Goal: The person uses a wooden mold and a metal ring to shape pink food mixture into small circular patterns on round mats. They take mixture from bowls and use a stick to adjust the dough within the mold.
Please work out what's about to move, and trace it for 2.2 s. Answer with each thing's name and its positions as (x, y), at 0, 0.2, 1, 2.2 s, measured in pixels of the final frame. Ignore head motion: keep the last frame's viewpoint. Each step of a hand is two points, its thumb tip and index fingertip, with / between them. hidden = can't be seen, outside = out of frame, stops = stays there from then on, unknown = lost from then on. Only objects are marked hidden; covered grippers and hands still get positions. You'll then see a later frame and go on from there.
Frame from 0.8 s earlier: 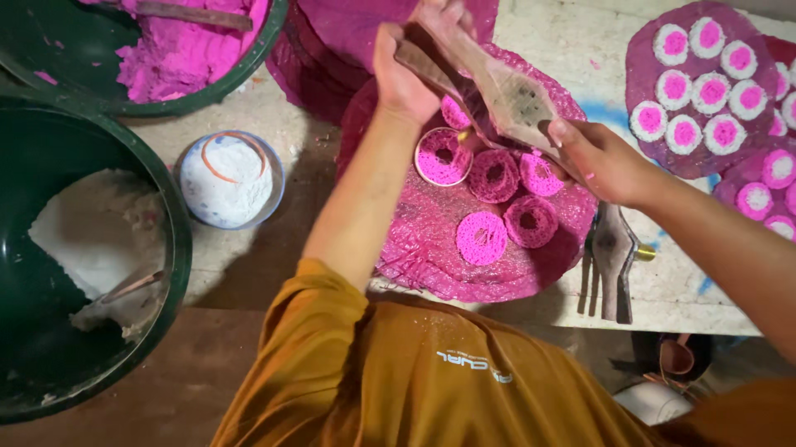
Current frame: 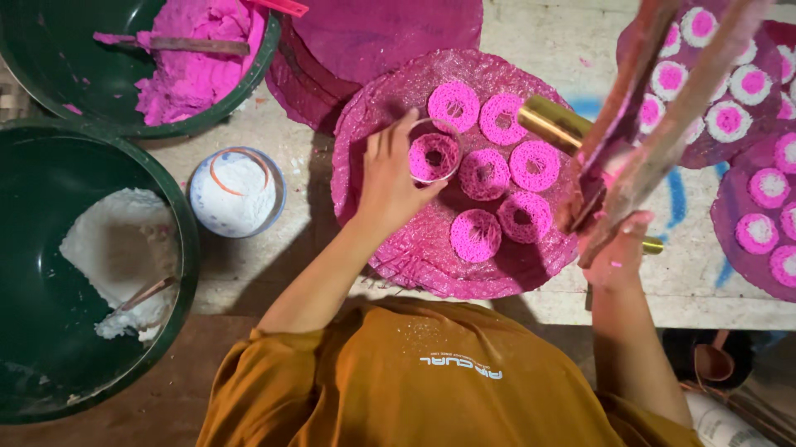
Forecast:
wooden press mold with brass nozzle: (626, 161) (646, 171) (473, 173) (459, 180)
thin white shaping ring: (433, 150) (424, 191) (424, 213) (424, 213)
left hand: (441, 188)/(412, 111) (428, 228)/(402, 145) (322, 105)/(365, 119) (318, 136)/(351, 153)
right hand: (655, 223)/(583, 192) (679, 241)/(607, 204) (515, 173)/(544, 218) (496, 179)/(518, 203)

